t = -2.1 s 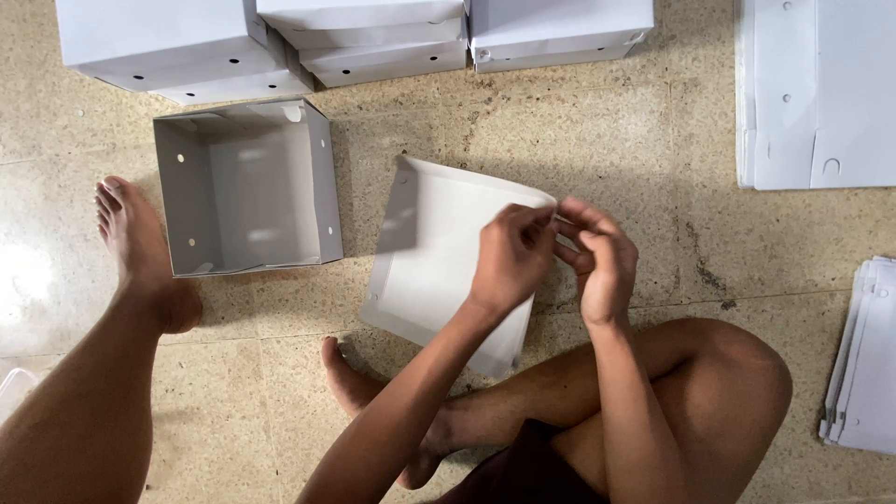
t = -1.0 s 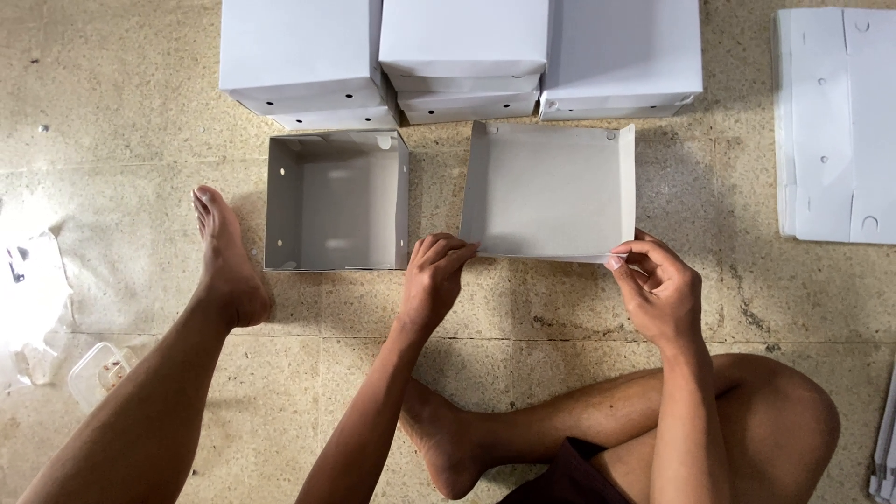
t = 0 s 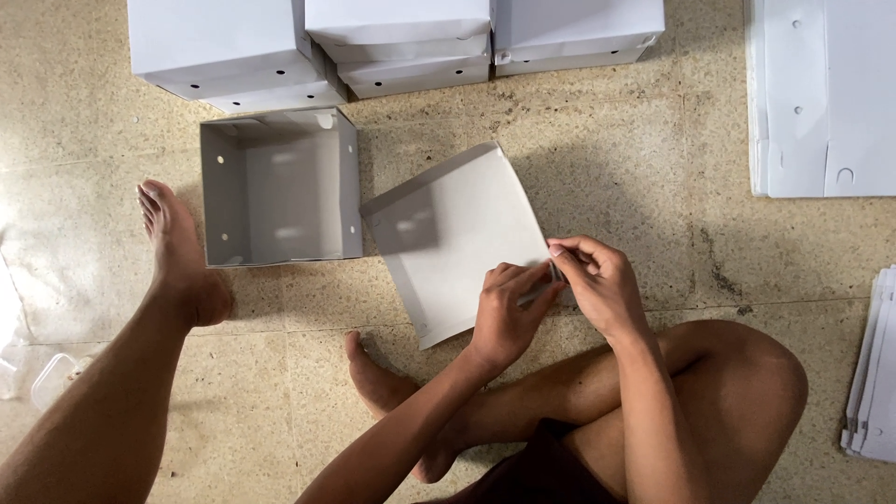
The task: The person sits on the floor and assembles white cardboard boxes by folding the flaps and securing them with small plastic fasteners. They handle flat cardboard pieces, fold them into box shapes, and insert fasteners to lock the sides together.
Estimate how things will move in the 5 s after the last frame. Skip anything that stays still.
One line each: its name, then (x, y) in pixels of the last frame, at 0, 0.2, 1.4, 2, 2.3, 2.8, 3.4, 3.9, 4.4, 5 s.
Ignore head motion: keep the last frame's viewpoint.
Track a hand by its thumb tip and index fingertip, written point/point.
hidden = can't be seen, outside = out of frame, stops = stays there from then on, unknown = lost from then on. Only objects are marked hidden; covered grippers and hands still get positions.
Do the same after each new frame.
shallow white cardboard lid: (455, 245) (447, 247) (441, 248) (441, 246) (439, 246) (435, 244) (473, 201) (473, 205) stops
left hand: (564, 285)/(553, 262) (554, 283)/(541, 254) (531, 273)/(532, 265) (534, 269)/(538, 256) (530, 273)/(535, 257) (523, 271)/(529, 258) (566, 261)/(570, 244) (549, 278)/(548, 271) stops
right hand: (551, 247)/(548, 242) (548, 255)/(543, 252) (537, 275)/(544, 269) (540, 275)/(547, 266) (539, 273)/(542, 265) (532, 275)/(535, 262) (573, 258)/(579, 255) (554, 266)/(559, 266) (560, 269)/(561, 268) (556, 279)/(560, 274)

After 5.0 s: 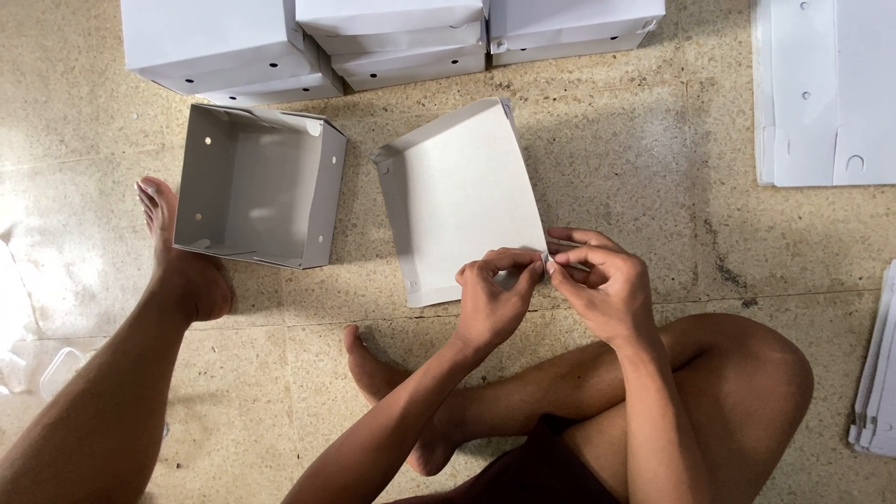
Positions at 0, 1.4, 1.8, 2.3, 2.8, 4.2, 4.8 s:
shallow white cardboard lid: (462, 200) (481, 169) (478, 164) (490, 251) (521, 256) (502, 258) (504, 262)
left hand: (541, 264)/(547, 261) (472, 209)/(356, 199) (417, 184)/(364, 148) (390, 180)/(383, 145) (438, 193)/(419, 151) (428, 185)/(417, 178) (437, 192)/(439, 177)
right hand: (551, 271)/(556, 266) (570, 245)/(576, 221) (550, 249)/(563, 222) (641, 208)/(641, 176) (625, 211)/(636, 176) (585, 210)/(603, 216) (598, 207)/(611, 196)

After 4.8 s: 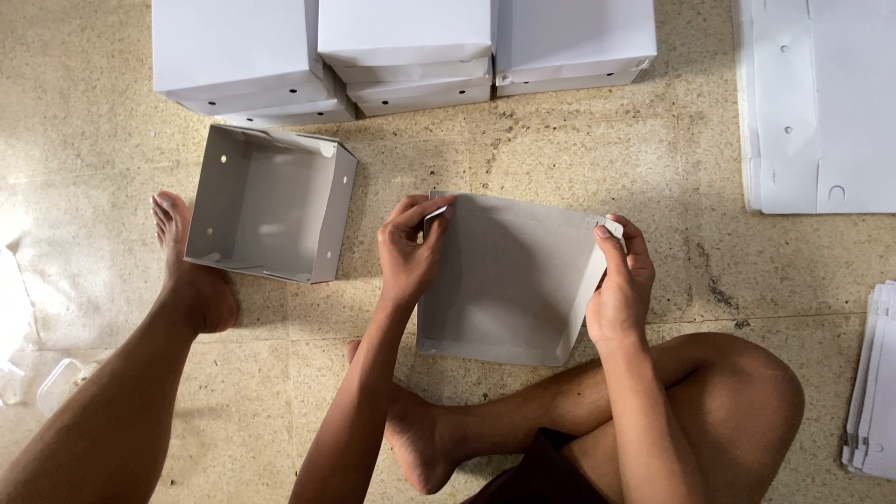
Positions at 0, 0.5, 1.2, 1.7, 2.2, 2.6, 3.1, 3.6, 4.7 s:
shallow white cardboard lid: (510, 279) (507, 285) (504, 284) (482, 297) (488, 305) (526, 292) (513, 301) (529, 297) (534, 314)
left hand: (447, 211)/(449, 197) (431, 205)/(460, 197) (429, 204)/(456, 194) (555, 227)/(554, 230) (445, 201)/(429, 156) (452, 218)/(448, 196) (444, 204)/(456, 192) (451, 191)/(478, 201) (456, 202)/(497, 189)
right hand: (599, 228)/(611, 218) (584, 230)/(600, 226) (592, 231)/(603, 222) (563, 238)/(567, 228) (563, 239)/(562, 231) (615, 226)/(612, 220) (606, 228)/(602, 218) (623, 223)/(627, 195) (623, 237)/(597, 207)

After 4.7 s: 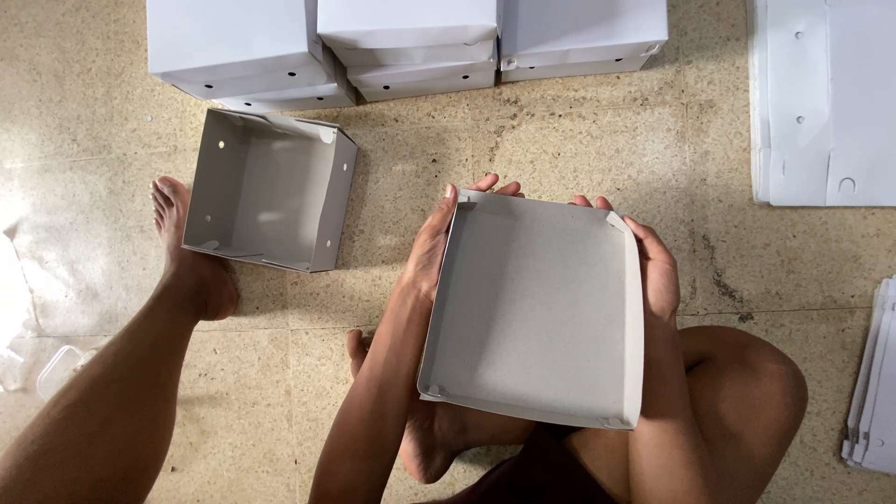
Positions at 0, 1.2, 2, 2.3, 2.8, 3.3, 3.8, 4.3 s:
shallow white cardboard lid: (535, 307) (529, 303) (540, 283) (540, 289) (541, 289) (521, 203) (474, 196) (467, 197)
left hand: (456, 192)/(499, 178) (462, 187)/(505, 174) (467, 192)/(487, 189) (468, 195)/(483, 188) (458, 194)/(469, 190) (525, 245)/(520, 181) (555, 259)/(554, 232) (543, 260)/(544, 248)
right hand: (627, 229)/(601, 198) (653, 211)/(624, 235) (629, 215)/(609, 195) (629, 219)/(612, 205) (628, 214)/(611, 206) (618, 220)/(622, 204) (557, 237)/(565, 238) (563, 239)/(557, 246)

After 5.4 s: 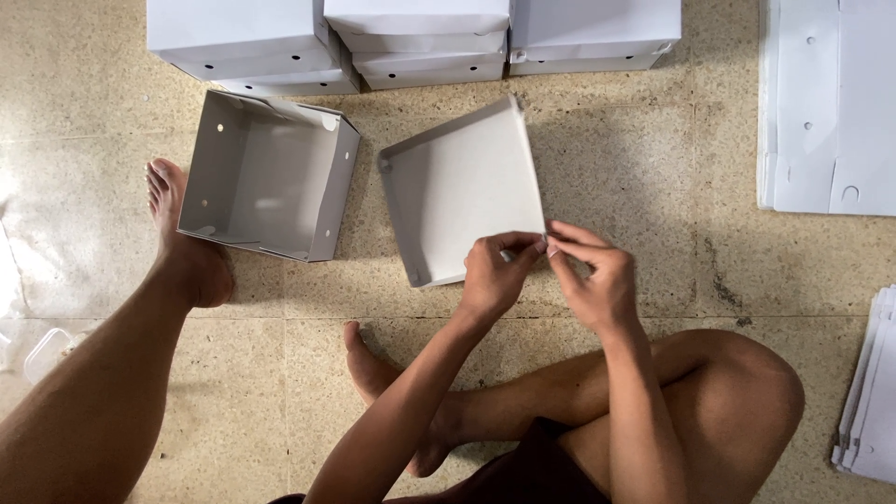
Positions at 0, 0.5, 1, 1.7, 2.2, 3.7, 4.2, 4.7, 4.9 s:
shallow white cardboard lid: (463, 192) (510, 247) (469, 265) (476, 279) (476, 276) (478, 269) (481, 170) stops
left hand: (545, 246)/(547, 242) (567, 321)/(568, 323) (554, 205)/(536, 204) (550, 237)/(553, 225) (554, 238)/(558, 228) (569, 236)/(575, 234) (531, 251)/(533, 247) (447, 249)/(374, 194) (437, 244)/(421, 229)
right hand: (549, 247)/(545, 240) (586, 227)/(602, 198) (551, 249)/(562, 217) (573, 236)/(565, 232) (571, 231)/(569, 231) (585, 236)/(592, 210) (546, 251)/(545, 238) (548, 257)/(574, 212) (545, 252)/(555, 216)

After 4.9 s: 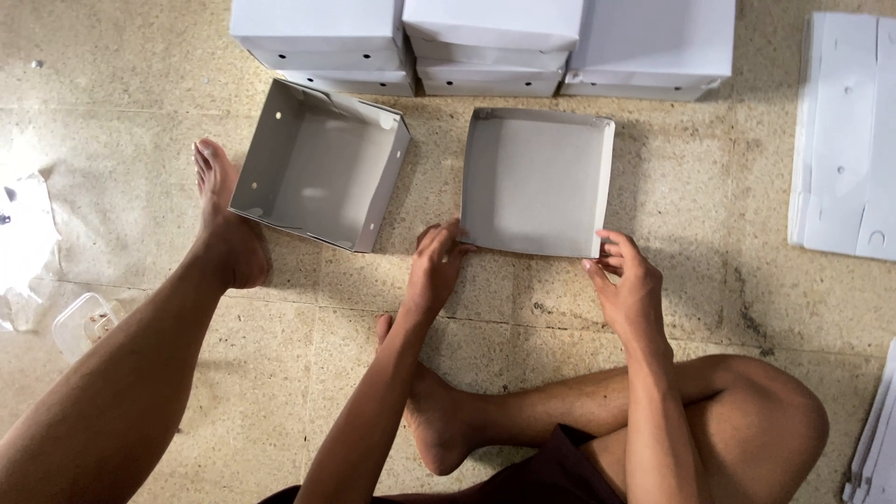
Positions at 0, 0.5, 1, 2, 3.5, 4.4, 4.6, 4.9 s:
shallow white cardboard lid: (538, 182) (543, 180) (539, 202) (532, 252) (714, 164) (524, 184) (506, 199) (495, 196)
deep cardboard box base with holes: (322, 165) (322, 165) (322, 165) (322, 165) (482, 237) (505, 238) (503, 238) (509, 242)
left hand: (479, 248)/(465, 232) (477, 239)/(468, 227) (457, 231)/(460, 214) (467, 193)/(474, 154) (491, 303)/(446, 172) (450, 248)/(425, 194) (441, 227)/(422, 182) (455, 230)/(435, 186)
right hand: (587, 266)/(600, 232) (589, 259)/(589, 249) (579, 261)/(598, 247) (605, 206)/(603, 184) (792, 233)/(815, 183) (590, 247)/(589, 206) (572, 271)/(565, 228) (563, 274)/(559, 226)

